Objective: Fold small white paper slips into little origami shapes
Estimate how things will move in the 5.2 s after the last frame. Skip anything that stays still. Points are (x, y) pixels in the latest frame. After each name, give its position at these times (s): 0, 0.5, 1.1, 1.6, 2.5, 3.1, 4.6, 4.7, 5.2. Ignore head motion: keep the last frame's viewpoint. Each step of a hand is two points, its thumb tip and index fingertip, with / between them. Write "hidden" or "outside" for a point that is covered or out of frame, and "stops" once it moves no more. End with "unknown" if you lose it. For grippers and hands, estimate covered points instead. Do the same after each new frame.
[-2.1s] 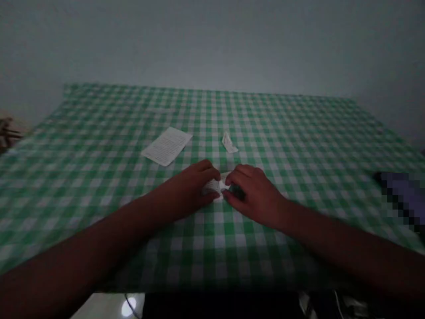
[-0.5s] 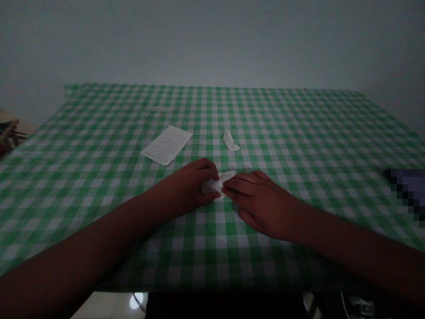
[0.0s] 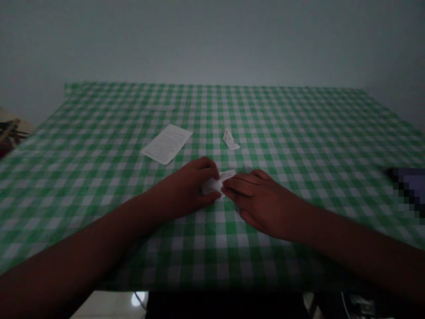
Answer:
right hand: (238, 208)/(222, 193) (241, 206)/(222, 195) (243, 203)/(223, 196) (241, 204)/(223, 196) (225, 195)/(225, 191) (237, 174)/(239, 173) (231, 183)/(240, 180) (234, 179)/(243, 176) (233, 177)/(243, 175)

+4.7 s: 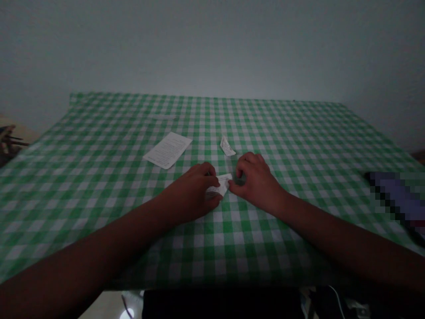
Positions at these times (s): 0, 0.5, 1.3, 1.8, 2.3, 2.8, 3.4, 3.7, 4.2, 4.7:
left hand: (221, 198)/(222, 192) (221, 198)/(221, 193) (221, 199)/(221, 193) (220, 199)/(221, 193) (220, 199)/(220, 194) (215, 196)/(221, 194) (216, 196)/(221, 191) (212, 204)/(221, 190) (206, 199)/(214, 193) (200, 190)/(214, 191)
right hand: (231, 182)/(239, 180) (230, 181)/(239, 179) (230, 184)/(237, 182) (231, 183)/(239, 182) (233, 181)/(240, 181) (226, 194)/(234, 190) (236, 178)/(246, 177) (232, 194)/(223, 192) (232, 209)/(219, 201) (233, 209)/(219, 198)

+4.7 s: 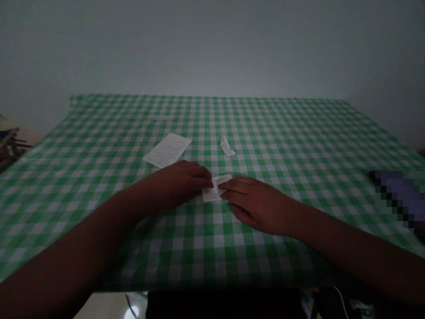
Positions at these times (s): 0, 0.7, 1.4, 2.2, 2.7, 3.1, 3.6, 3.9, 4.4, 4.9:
left hand: (199, 190)/(213, 192) (214, 189)/(213, 192) (212, 189)/(213, 184) (217, 196)/(217, 188) (217, 196)/(216, 188) (213, 190)/(215, 186) (214, 190)/(216, 187) (213, 190)/(216, 189) stops

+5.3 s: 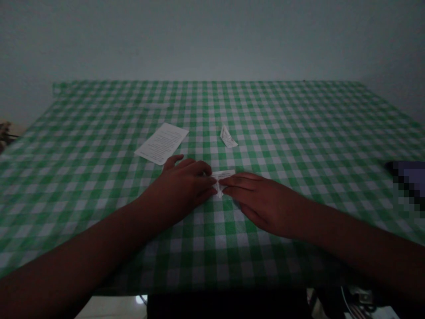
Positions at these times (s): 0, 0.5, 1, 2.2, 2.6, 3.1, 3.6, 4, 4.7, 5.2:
right hand: (239, 203)/(219, 191) (240, 198)/(217, 188) (244, 200)/(217, 196) (244, 196)/(219, 193) (238, 202)/(219, 192) (237, 201)/(220, 188) (237, 200)/(217, 183) stops

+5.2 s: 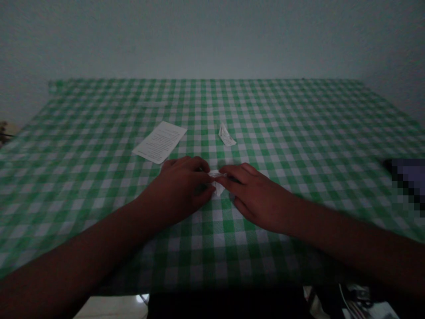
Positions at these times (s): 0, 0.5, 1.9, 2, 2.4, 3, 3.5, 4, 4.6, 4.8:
right hand: (233, 196)/(214, 179) (235, 191)/(216, 178) (231, 195)/(213, 183) (226, 191)/(213, 187) (219, 193)/(213, 185) (230, 189)/(218, 184) (232, 198)/(213, 182) (235, 197)/(216, 189) (236, 202)/(213, 190) (237, 197)/(215, 192)

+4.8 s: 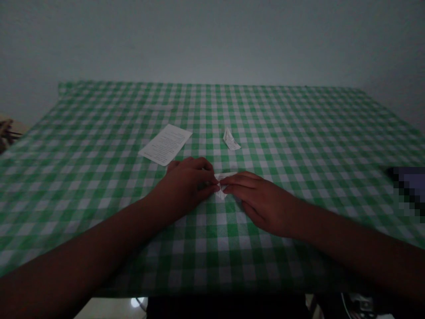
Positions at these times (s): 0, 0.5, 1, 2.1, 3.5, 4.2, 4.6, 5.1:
left hand: (216, 188)/(218, 187) (216, 188)/(218, 187) (215, 189)/(218, 187) (215, 189)/(216, 187) (198, 179)/(220, 185) (213, 193)/(215, 193) (217, 191)/(221, 191) (221, 189)/(218, 190)
right hand: (241, 200)/(219, 195) (239, 197)/(218, 184) (239, 196)/(218, 183) (238, 202)/(221, 195) (237, 206)/(219, 200) (221, 202)/(217, 195) (225, 195)/(223, 196) (228, 194)/(227, 196)

